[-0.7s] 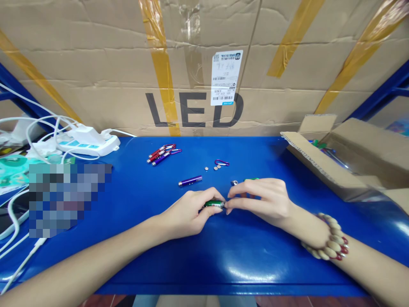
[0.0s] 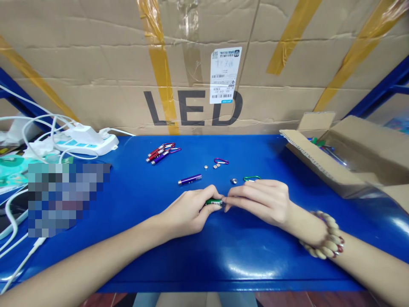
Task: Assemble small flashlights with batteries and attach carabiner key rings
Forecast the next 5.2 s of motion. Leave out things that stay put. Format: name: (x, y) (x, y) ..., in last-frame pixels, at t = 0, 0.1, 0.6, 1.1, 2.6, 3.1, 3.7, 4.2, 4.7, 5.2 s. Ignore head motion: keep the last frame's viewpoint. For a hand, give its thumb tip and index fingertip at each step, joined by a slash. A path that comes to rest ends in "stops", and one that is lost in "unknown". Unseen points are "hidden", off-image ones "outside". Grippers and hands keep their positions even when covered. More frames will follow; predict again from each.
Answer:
green flashlight body: (213, 202) (213, 202) (213, 203) (214, 203) (218, 202) (217, 200) (218, 202) (216, 194) (202, 190) (203, 188)
flashlight end cap: (224, 202) (223, 203) (222, 204) (221, 203) (222, 202) hidden hidden (223, 193) (237, 186) (237, 186)
left hand: (218, 203)/(222, 209) (218, 202)/(222, 208) (216, 204)/(217, 210) (214, 202)/(215, 210) (215, 200)/(223, 197) (214, 199)/(219, 198) (213, 198)/(222, 196) (219, 195)/(221, 195) (213, 190)/(211, 189) (215, 189)/(212, 184)
right hand: (235, 200)/(226, 198) (234, 199)/(225, 196) (226, 204)/(225, 204) (220, 201)/(226, 205) (224, 200)/(223, 211) (228, 199)/(228, 205) (218, 199)/(227, 218) (225, 189)/(237, 206) (242, 181)/(255, 189) (270, 131)/(262, 147)

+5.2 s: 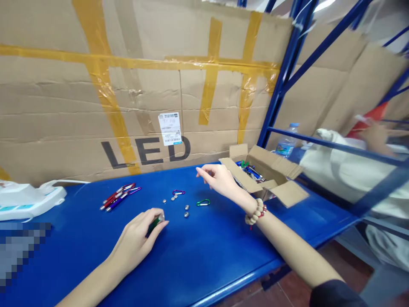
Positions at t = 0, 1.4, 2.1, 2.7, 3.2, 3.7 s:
green flashlight body: (155, 223) (162, 229) (156, 219) (160, 226) (154, 218) (170, 217)
silver flashlight body: hidden (247, 156) (176, 221) (178, 221) (178, 221) hidden
left hand: (165, 222)/(164, 218) (172, 228)/(172, 223) (165, 218)/(171, 213) (164, 227)/(170, 221) (157, 221)/(168, 221) (170, 215)/(166, 212)
right hand: (197, 168)/(200, 179) (246, 158)/(249, 162) (176, 220)/(194, 216) (185, 206)/(194, 213) (185, 208)/(189, 212) (171, 234)/(165, 213)

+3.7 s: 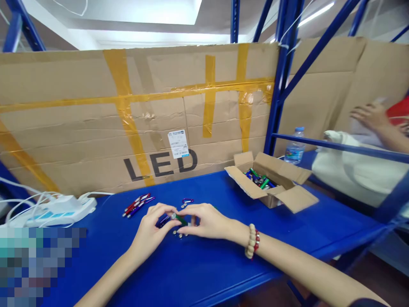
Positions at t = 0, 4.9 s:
left hand: (180, 218)/(177, 215) (149, 201)/(147, 198)

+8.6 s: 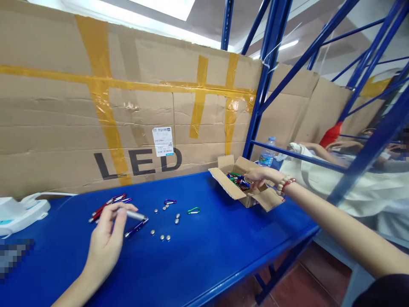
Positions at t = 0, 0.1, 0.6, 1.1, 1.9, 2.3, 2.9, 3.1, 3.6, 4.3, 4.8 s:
silver flashlight body: (134, 215) (124, 213) (122, 207) (148, 223) (148, 222) (154, 230) (155, 230) (156, 230) (147, 217) (155, 226) (154, 228)
button battery: (168, 238) (168, 238) (168, 238) (168, 238) (172, 244) (158, 227) (159, 227) hidden hidden hidden hidden
button battery: (162, 237) (162, 237) (162, 237) (162, 237) (162, 237) (162, 237) (162, 237) (162, 237) (163, 230) (163, 220) (160, 225)
left hand: (127, 209)/(130, 208) (118, 205)/(119, 206) (128, 208)/(130, 207) (155, 227)/(151, 226) (150, 222)/(156, 221) (157, 231)/(163, 233) (157, 232)/(164, 231) (157, 233)/(164, 231) (150, 222)/(152, 219) (157, 229)/(160, 223) (158, 229)/(160, 226)

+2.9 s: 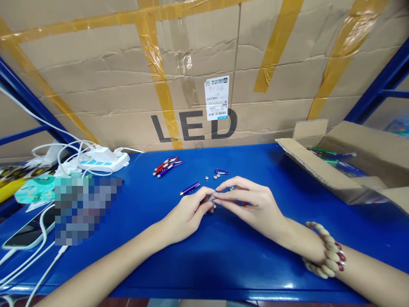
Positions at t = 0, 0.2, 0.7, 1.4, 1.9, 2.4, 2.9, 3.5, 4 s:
silver flashlight body: (209, 198) (210, 198) (201, 183) (208, 194) (208, 195) (194, 180) (202, 187) (206, 193) (205, 187)
button battery: (215, 206) (215, 206) (216, 200) (218, 190) (215, 195) hidden hidden hidden hidden
button battery: (205, 198) (205, 198) (205, 198) (205, 198) (205, 198) (205, 198) (214, 203) (213, 187) hidden
left hand: (212, 201)/(219, 201) (212, 202)/(219, 201) (204, 188)/(206, 185) (211, 197)/(213, 192) (213, 198)/(213, 194) (201, 183)/(200, 180) (207, 188)/(207, 186) (211, 197)/(213, 191) (210, 193)/(209, 191)
right hand: (221, 200)/(216, 199) (223, 200)/(217, 201) (217, 205)/(213, 198) (223, 192)/(219, 190) (219, 199)/(216, 199) (212, 205)/(205, 197) (215, 205)/(214, 203) (220, 192)/(216, 189) (230, 182)/(228, 177)

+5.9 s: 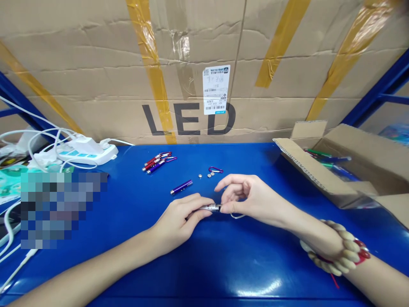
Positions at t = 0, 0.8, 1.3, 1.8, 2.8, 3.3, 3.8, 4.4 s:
silver flashlight body: (210, 207) (212, 220) (210, 209) (211, 216) (209, 208) (209, 215) (207, 211) (202, 196)
flashlight end cap: (220, 207) (219, 219) (216, 207) (216, 215) (215, 206) (215, 214) (216, 209) (229, 198)
left hand: (208, 209)/(218, 211) (208, 222)/(215, 220) (208, 212)/(217, 205) (209, 220)/(216, 212) (205, 209)/(217, 203) (206, 214)/(210, 221) (206, 211)/(213, 210) (203, 200)/(208, 192)
right hand: (219, 212)/(214, 193) (214, 225)/(222, 221) (213, 214)/(228, 216) (212, 218)/(223, 231) (219, 210)/(217, 213) (212, 215)/(219, 219) (209, 217)/(217, 217) (228, 198)/(232, 199)

